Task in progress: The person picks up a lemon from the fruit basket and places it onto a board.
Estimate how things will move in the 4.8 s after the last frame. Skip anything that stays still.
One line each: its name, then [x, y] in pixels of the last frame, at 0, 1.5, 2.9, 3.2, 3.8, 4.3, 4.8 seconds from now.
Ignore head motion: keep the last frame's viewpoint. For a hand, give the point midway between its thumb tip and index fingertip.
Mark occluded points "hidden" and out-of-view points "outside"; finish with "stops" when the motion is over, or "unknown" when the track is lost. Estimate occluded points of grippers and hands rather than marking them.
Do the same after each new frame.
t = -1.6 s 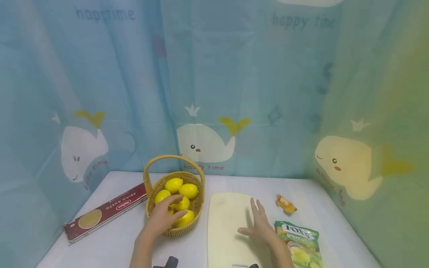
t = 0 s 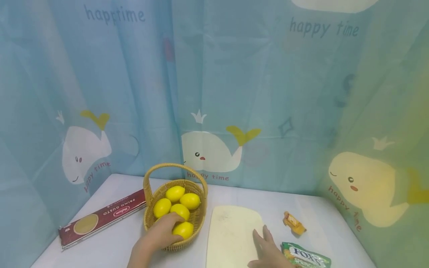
yellow lemon: [184, 231] [184, 230] [184, 229] [184, 230] [183, 225] [226, 232] [230, 225]
left hand: [193, 231] [193, 228] [193, 230] [193, 229] [194, 223] [236, 231] [238, 225]

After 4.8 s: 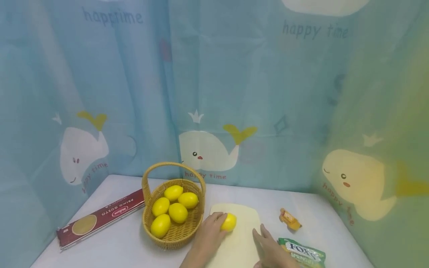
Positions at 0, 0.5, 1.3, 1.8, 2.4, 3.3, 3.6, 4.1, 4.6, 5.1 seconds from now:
yellow lemon: [228, 222] [226, 220] [223, 216] stops
left hand: [236, 222] [234, 220] [228, 216] [229, 215] [230, 214] [212, 220] [183, 213] [175, 218] [173, 222] [173, 223]

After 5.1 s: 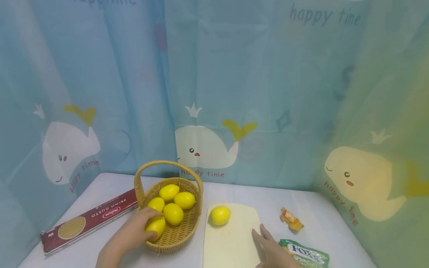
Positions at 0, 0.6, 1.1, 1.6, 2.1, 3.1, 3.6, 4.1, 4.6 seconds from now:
yellow lemon: [156, 226] [159, 227] [159, 228] [161, 229] [162, 230] [166, 231] stops
left hand: [169, 225] [169, 228] [171, 227] [174, 230] stops

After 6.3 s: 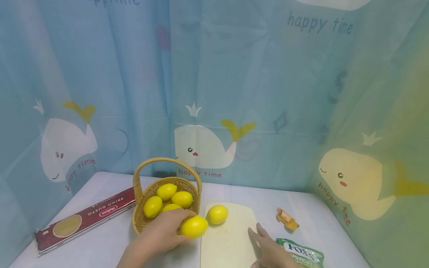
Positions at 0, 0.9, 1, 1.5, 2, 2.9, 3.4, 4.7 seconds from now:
yellow lemon: [194, 227] [221, 237] [221, 237] [221, 236] [219, 235] stops
left hand: [203, 228] [228, 239] [228, 240] [229, 238] [228, 237] [225, 235] [227, 236] [187, 198]

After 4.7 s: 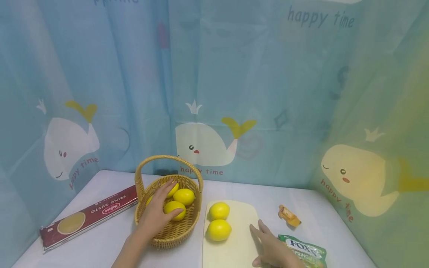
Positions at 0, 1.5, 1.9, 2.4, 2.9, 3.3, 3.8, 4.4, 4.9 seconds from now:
left hand: [188, 196] [189, 200] [188, 200] [188, 204] [188, 209] stops

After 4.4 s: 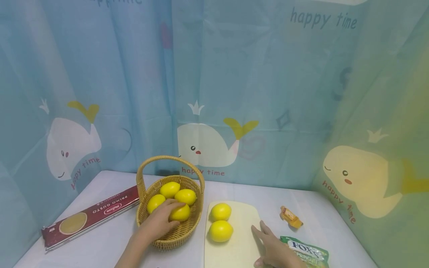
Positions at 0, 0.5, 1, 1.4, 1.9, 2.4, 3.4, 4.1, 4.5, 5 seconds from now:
yellow lemon: [180, 212] [181, 213] [181, 213] [181, 211] [184, 210] [186, 211] [192, 215] [209, 226] [213, 229] [214, 232]
left hand: [191, 213] [191, 212] [191, 212] [192, 210] [194, 210] [196, 211] [201, 214] [218, 226] [221, 230] [222, 233]

